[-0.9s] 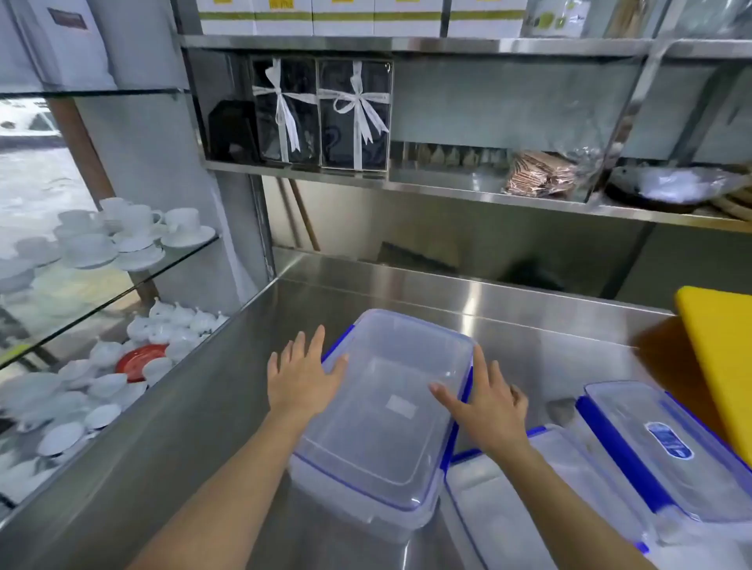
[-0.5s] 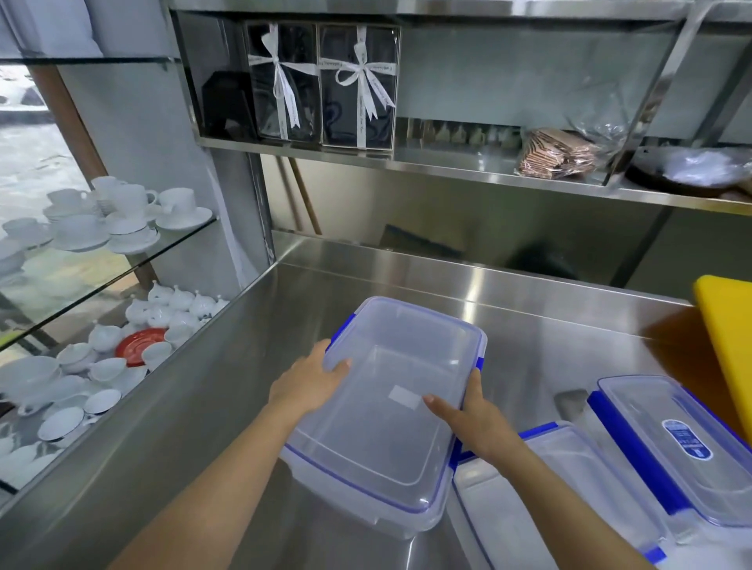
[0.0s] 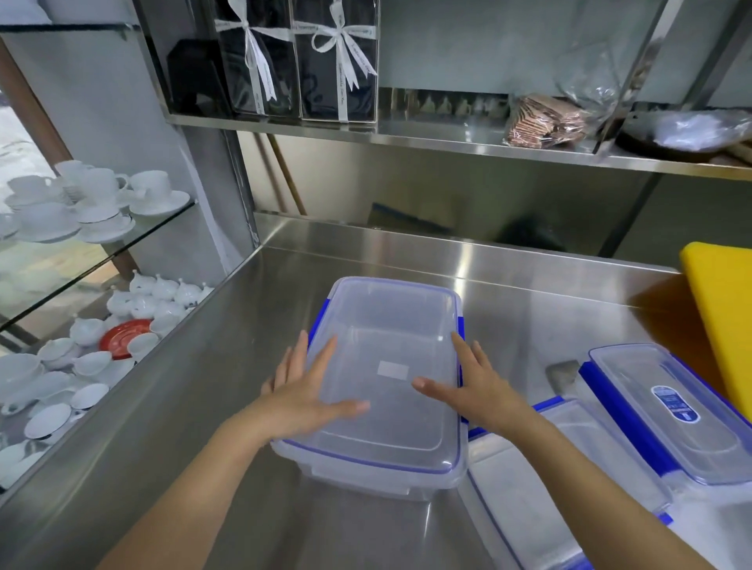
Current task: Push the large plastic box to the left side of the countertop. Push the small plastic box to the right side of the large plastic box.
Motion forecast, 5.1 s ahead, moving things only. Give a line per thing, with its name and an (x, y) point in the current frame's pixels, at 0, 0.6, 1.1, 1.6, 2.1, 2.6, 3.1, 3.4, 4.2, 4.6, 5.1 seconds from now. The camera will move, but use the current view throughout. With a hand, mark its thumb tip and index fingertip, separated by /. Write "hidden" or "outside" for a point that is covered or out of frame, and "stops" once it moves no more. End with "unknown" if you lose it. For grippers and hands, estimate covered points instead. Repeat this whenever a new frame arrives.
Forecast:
large clear plastic box with blue clips: (382, 378) (381, 357) (386, 298) (385, 288) (376, 289) stops
small clear plastic box with blue clips: (558, 491) (558, 491) (558, 491) (558, 491) (558, 491) (540, 483) (514, 441) (512, 433) (500, 315) (496, 290) (499, 295)
left hand: (369, 404)/(335, 332) (344, 448)/(353, 345) (358, 357)/(362, 292) (365, 339)/(362, 287) (439, 360)/(438, 328) (522, 433)/(497, 393) (498, 437)/(453, 388) (512, 519)/(477, 396) (480, 348)/(480, 317) (479, 323)/(479, 294) (534, 355)/(500, 329)
right hand: (407, 383)/(441, 328) (433, 451)/(429, 339) (423, 361)/(429, 289) (421, 336)/(433, 302) (534, 373)/(552, 361) (592, 478)/(663, 491) (518, 440)/(558, 397) (513, 518)/(529, 415) (502, 354)/(514, 328) (497, 326)/(506, 299) (552, 330)/(566, 315)

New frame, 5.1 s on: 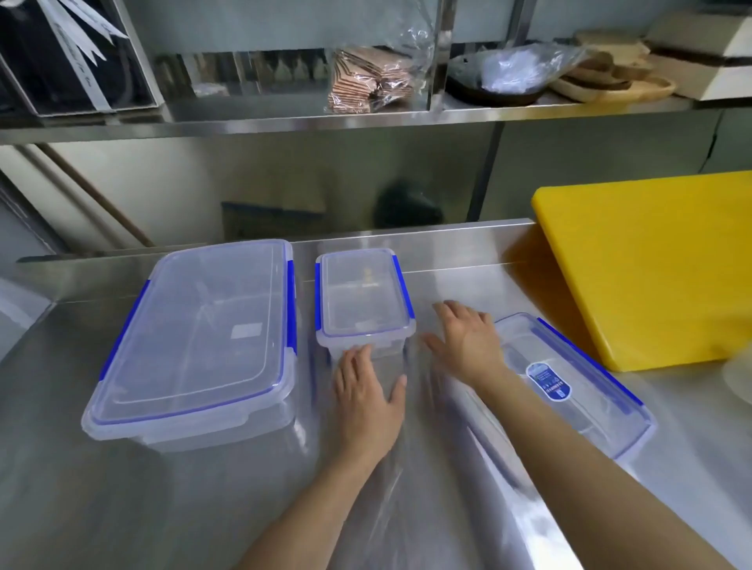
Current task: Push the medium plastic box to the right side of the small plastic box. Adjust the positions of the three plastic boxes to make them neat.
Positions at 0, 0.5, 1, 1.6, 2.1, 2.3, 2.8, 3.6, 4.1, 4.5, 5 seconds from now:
large clear plastic box with blue clips: (200, 341) (200, 341) (200, 341) (200, 341) (200, 341) (200, 341) (200, 341) (200, 341) (200, 341) (200, 341) (216, 335)
medium clear plastic box with blue label: (555, 390) (534, 392) (512, 395) (494, 354) (462, 292) (461, 288) (509, 285) (528, 286) stops
left hand: (406, 374)/(368, 347) (553, 428)/(489, 391) (536, 413)/(462, 349) (526, 422)/(487, 340) (478, 327)/(455, 288) (477, 323)/(452, 286) (525, 318)/(501, 282) (390, 284)/(354, 264) (361, 311)/(326, 297) (327, 286)/(305, 273) (147, 354)/(91, 353)
right hand: (423, 332)/(436, 306) (531, 352)/(553, 328) (513, 387)/(532, 327) (541, 421)/(508, 341) (491, 327)/(482, 295) (477, 335)/(481, 286) (528, 327)/(536, 281) (430, 307)/(440, 275) (394, 326)/(401, 294) (376, 302)/(390, 274) (236, 353)/(281, 318)

